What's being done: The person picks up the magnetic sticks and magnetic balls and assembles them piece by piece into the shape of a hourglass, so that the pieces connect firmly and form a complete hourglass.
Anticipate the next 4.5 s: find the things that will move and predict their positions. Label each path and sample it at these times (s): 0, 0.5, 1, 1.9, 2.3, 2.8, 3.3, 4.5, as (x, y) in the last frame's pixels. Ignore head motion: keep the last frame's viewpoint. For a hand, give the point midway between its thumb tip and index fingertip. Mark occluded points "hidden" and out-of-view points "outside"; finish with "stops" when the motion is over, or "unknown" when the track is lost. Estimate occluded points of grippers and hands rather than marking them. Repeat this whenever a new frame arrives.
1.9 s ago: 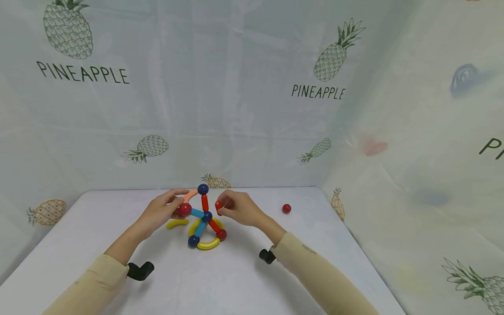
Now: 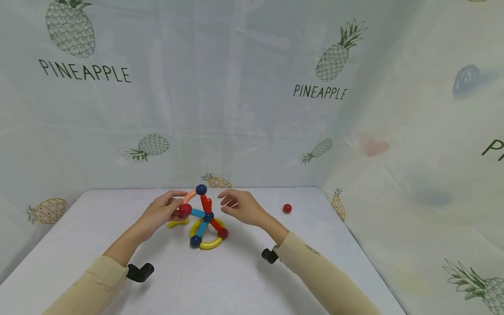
magnetic hourglass structure: (209, 217) (210, 218) (211, 219) (212, 218) (215, 219) (218, 220) stops
red magnetic stick: (209, 207) (209, 207) (211, 207) (211, 207) (215, 208) (218, 209) stops
red magnetic ball: (287, 208) (288, 208) (288, 208) (261, 202) (234, 198) (222, 198) stops
left hand: (183, 199) (184, 200) (185, 202) (187, 202) (190, 203) (193, 204) stops
right hand: (220, 206) (270, 203) (287, 208) (261, 205) (234, 201) (221, 200) stops

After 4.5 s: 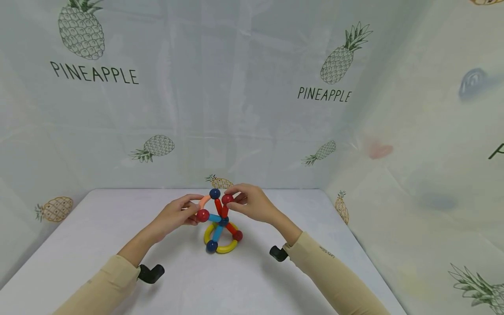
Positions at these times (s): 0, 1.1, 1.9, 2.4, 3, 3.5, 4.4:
right hand: (226, 203) (226, 201) (226, 199) (224, 196) (216, 186) (216, 188) (235, 189)

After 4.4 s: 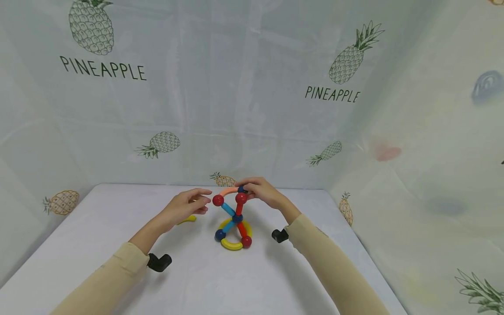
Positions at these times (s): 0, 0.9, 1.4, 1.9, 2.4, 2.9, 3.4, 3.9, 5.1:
curved yellow magnetic stick: (187, 219) (187, 219) (187, 219) (188, 218) (186, 220) (183, 224) (199, 207) (220, 197) (229, 198)
left hand: (208, 199) (191, 207) (186, 213) (187, 218) (185, 222) (182, 226) (201, 207) (221, 194) (230, 194)
right hand: (240, 187) (248, 191) (250, 191) (255, 193) stops

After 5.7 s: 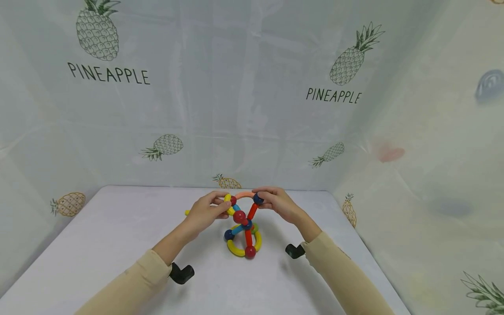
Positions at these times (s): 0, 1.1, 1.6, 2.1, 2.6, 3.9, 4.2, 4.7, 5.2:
red magnetic ball: (239, 216) (230, 219) (229, 221) (233, 222) (233, 221) (233, 214) (233, 213) (234, 211) (236, 210)
curved yellow magnetic stick: (228, 206) (223, 209) (223, 210) (227, 208) (230, 206) (238, 198) (239, 198) (241, 198) (244, 197)
left hand: (229, 200) (223, 205) (225, 206) (231, 202) (235, 202) (236, 198) (236, 198) (226, 198) (201, 207)

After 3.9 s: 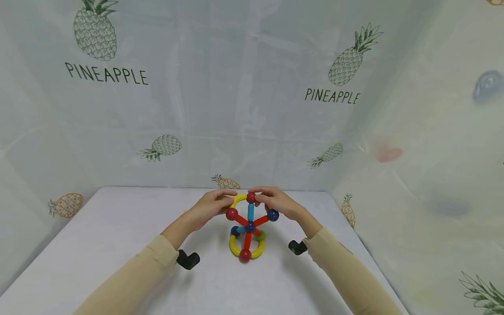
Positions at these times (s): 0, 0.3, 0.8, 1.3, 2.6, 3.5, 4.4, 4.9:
curved yellow magnetic stick: (190, 213) (190, 213) (190, 213) (190, 213) (194, 222) (198, 225) (226, 222) (231, 225)
left hand: (235, 198) (235, 199) (224, 198) (200, 208) (199, 220) (201, 223) (229, 214) (233, 211)

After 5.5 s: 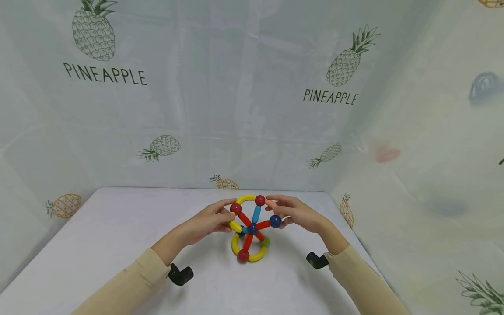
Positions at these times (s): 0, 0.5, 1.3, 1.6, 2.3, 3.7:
red magnetic ball: (236, 208) (237, 210) (236, 212) (238, 213) (237, 217) (239, 219)
curved yellow magnetic stick: (234, 226) (238, 228) (249, 227) (253, 226) (251, 227) (251, 231)

